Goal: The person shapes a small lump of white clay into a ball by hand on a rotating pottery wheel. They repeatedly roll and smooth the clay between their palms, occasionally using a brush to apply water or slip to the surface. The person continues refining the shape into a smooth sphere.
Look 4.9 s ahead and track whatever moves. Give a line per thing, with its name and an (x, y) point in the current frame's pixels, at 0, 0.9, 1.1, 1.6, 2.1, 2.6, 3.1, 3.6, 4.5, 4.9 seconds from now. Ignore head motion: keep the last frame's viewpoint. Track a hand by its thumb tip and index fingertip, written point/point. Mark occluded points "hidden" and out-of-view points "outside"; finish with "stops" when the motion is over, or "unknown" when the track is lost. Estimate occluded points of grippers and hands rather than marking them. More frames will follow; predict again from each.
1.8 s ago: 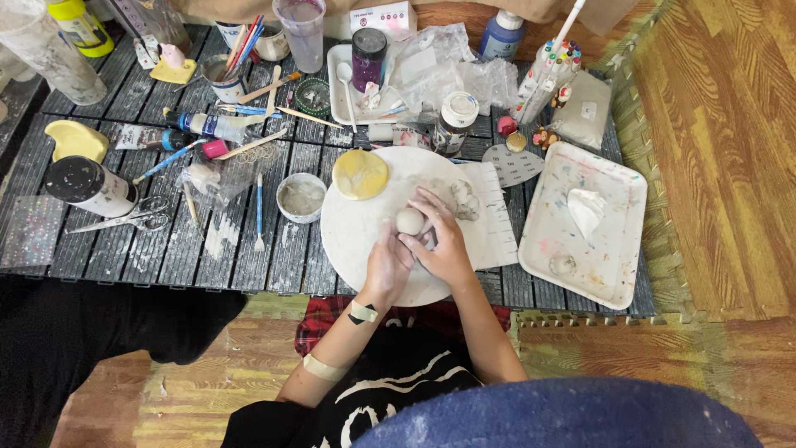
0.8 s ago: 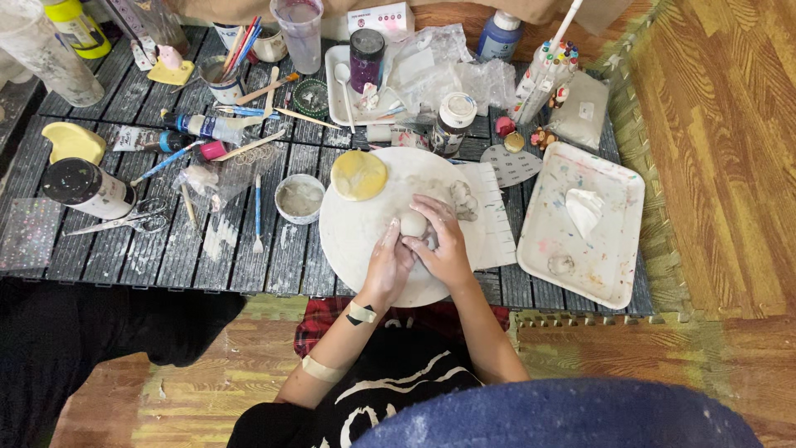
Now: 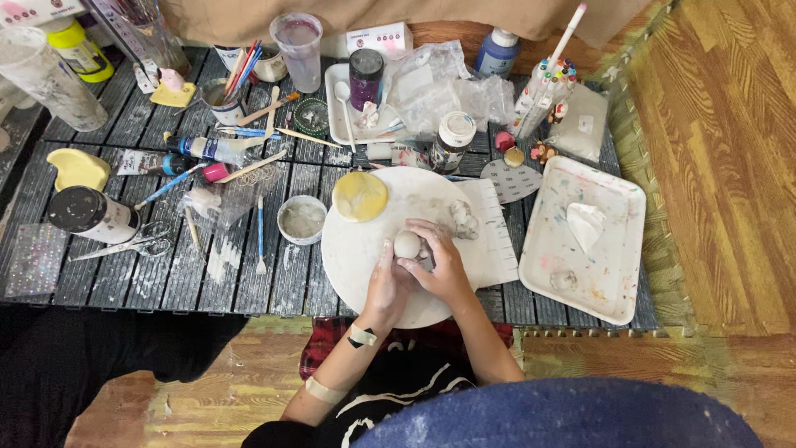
smooth clay ball: (407, 244) (414, 248) (416, 233) (418, 178) (418, 177) (410, 176) (413, 175) (413, 166) (418, 170) (420, 171)
left hand: (387, 244)/(414, 239) (404, 248)/(413, 233) (408, 232)/(408, 215) (410, 172)/(423, 167) (405, 168)/(420, 163) (411, 178)/(417, 166) (402, 165)/(418, 160) (391, 157)/(417, 154) (397, 165)/(417, 160) (397, 165)/(415, 157)
right hand: (403, 261)/(411, 229) (403, 258)/(419, 228) (406, 252)/(408, 214) (407, 192)/(412, 159) (412, 191)/(414, 158) (410, 194)/(418, 160) (409, 193)/(424, 156) (417, 184)/(423, 150) (418, 183)/(427, 148) (419, 187)/(427, 155)

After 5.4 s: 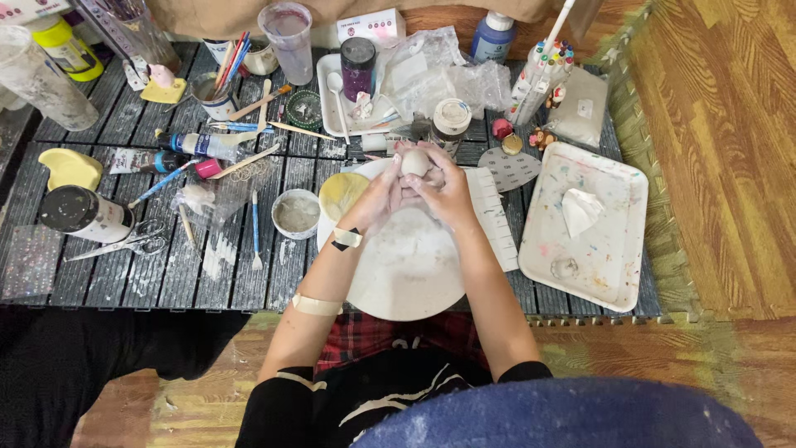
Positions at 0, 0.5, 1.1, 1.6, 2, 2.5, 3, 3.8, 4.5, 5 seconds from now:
smooth clay ball: (415, 163) (412, 168) (408, 166) (418, 166) (418, 170) (421, 172) (413, 169) (422, 170) (413, 166) (392, 240)
left hand: (394, 156)/(423, 161) (397, 160)/(417, 164) (391, 156)/(414, 157) (399, 162)/(418, 163) (402, 163)/(417, 161) (408, 170)/(420, 168) (404, 166)/(417, 163) (398, 159)/(420, 164) (401, 157)/(415, 156) (368, 243)/(367, 222)
right hand: (411, 180)/(416, 149) (403, 186)/(408, 149) (408, 185)/(409, 148) (407, 180)/(413, 148) (402, 184)/(412, 151) (404, 179)/(415, 149) (402, 186)/(406, 150) (406, 174)/(418, 155) (401, 181)/(415, 140) (392, 271)/(384, 224)

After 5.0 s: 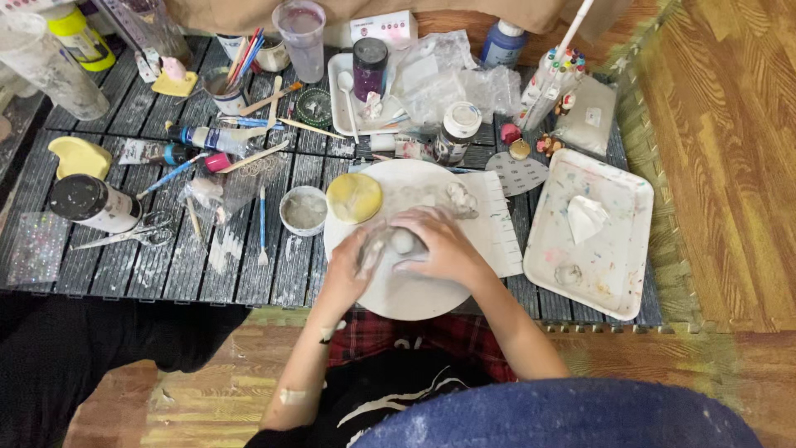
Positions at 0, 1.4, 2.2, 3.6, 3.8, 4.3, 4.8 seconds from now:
smooth clay ball: (402, 240) (377, 244) (397, 243) (401, 244) (407, 234) (397, 232) (395, 247)
left hand: (378, 242)/(379, 221) (370, 252)/(359, 222) (406, 258)/(398, 225) (364, 197)/(378, 172) (392, 214)/(408, 189) (382, 210)/(403, 188) (389, 254)/(385, 217)
right hand: (401, 271)/(395, 224) (372, 245)/(376, 229) (410, 192)/(397, 190) (435, 189)/(406, 168) (430, 195)/(409, 172) (416, 208)/(410, 172) (456, 202)/(429, 180)

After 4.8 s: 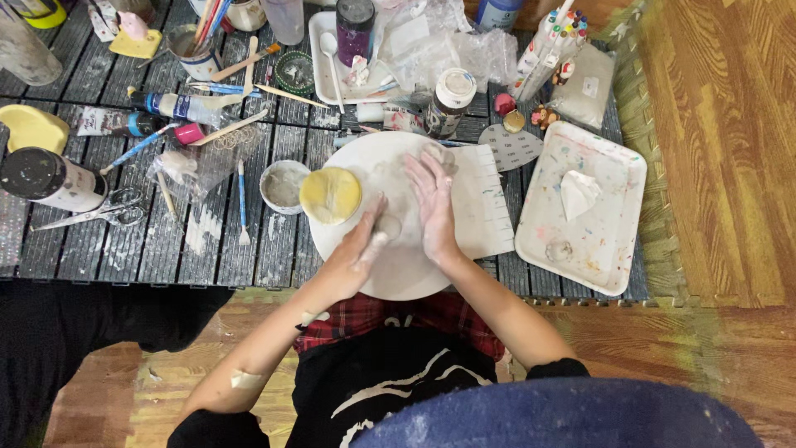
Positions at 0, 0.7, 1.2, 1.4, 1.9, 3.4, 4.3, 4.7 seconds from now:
smooth clay ball: (387, 229) (394, 236) (397, 237) (398, 234) (424, 218) (443, 210) (431, 209) (469, 225)
left hand: (381, 236)/(376, 196) (375, 196)/(385, 167) (381, 256)/(383, 215) (382, 267)/(384, 218) (431, 243)/(420, 195) (403, 165)/(470, 137) (386, 173)/(440, 142) (461, 262)/(468, 205)
right hand: (451, 180)/(423, 156) (426, 183)/(402, 167) (391, 259)/(402, 218) (397, 267)/(400, 211) (426, 234)/(429, 193) (451, 192)/(429, 172) (439, 231)/(459, 189) (465, 241)/(465, 203)

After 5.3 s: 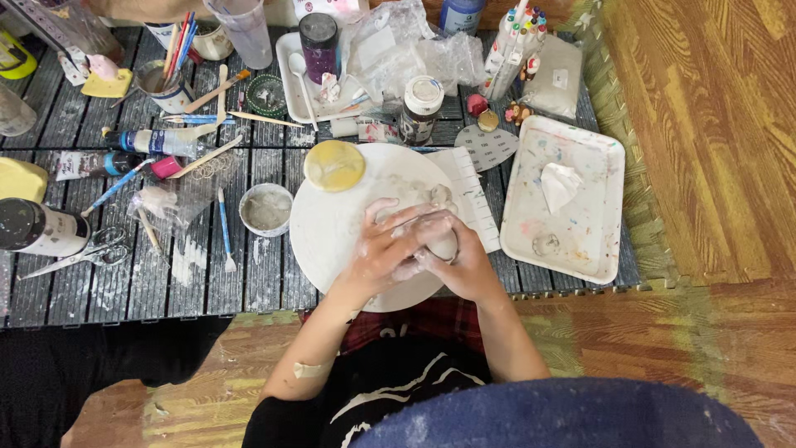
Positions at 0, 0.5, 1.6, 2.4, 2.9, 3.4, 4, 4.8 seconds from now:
smooth clay ball: (440, 243) (446, 243) hidden (399, 245) (414, 237) (392, 249) (378, 259) (393, 251)
left hand: (429, 260)/(441, 228) (430, 259)/(449, 224) (361, 206)/(399, 173) (355, 201)/(406, 177) (393, 235)/(413, 234) (359, 261)/(344, 210) (391, 272)/(385, 231) (403, 282)/(381, 222)
right hand: (419, 256)/(423, 222) (426, 255)/(436, 205) (363, 252)/(363, 199) (383, 257)/(388, 228) (404, 256)/(397, 222) (382, 279)/(380, 231) (367, 236)/(358, 205) (402, 220)/(389, 191)

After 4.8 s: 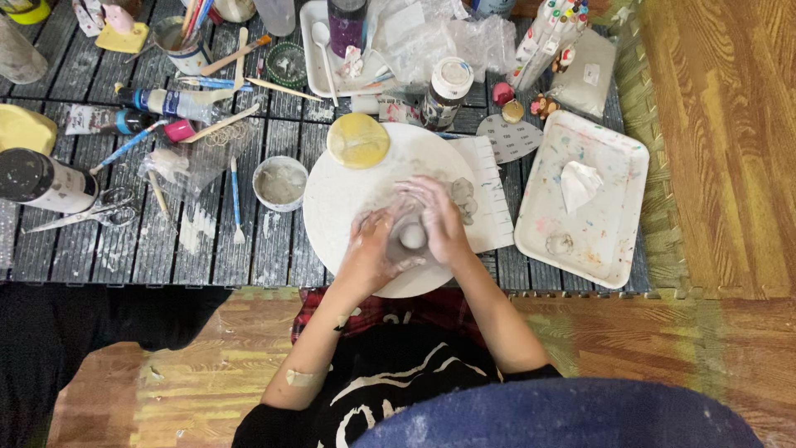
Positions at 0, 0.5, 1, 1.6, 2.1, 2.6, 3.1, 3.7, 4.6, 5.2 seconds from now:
smooth clay ball: (412, 235) (411, 237) (410, 239) (398, 242) (386, 241) (379, 240) (372, 239) (442, 203) (437, 210) (419, 217)
rough lump of clay: (461, 199) (461, 199) (461, 199) (449, 217) (456, 232) (384, 228) (298, 206) (346, 204) stops
left hand: (417, 267)/(401, 204) (393, 248)/(391, 207) (417, 262)/(409, 218) (405, 258)/(405, 209) (405, 236)/(388, 189) (400, 228)/(394, 203) (303, 193)/(293, 173) (367, 218)/(346, 174) (431, 245)/(427, 199) (419, 231)/(403, 184)
right hand: (424, 204)/(411, 173) (371, 239)/(370, 185) (436, 199)/(453, 177) (431, 222)/(449, 203) (445, 228)/(463, 214) (412, 262)/(411, 227) (372, 263)/(378, 221) (444, 219)/(446, 179) (424, 223)/(427, 190) (410, 231)/(410, 196)

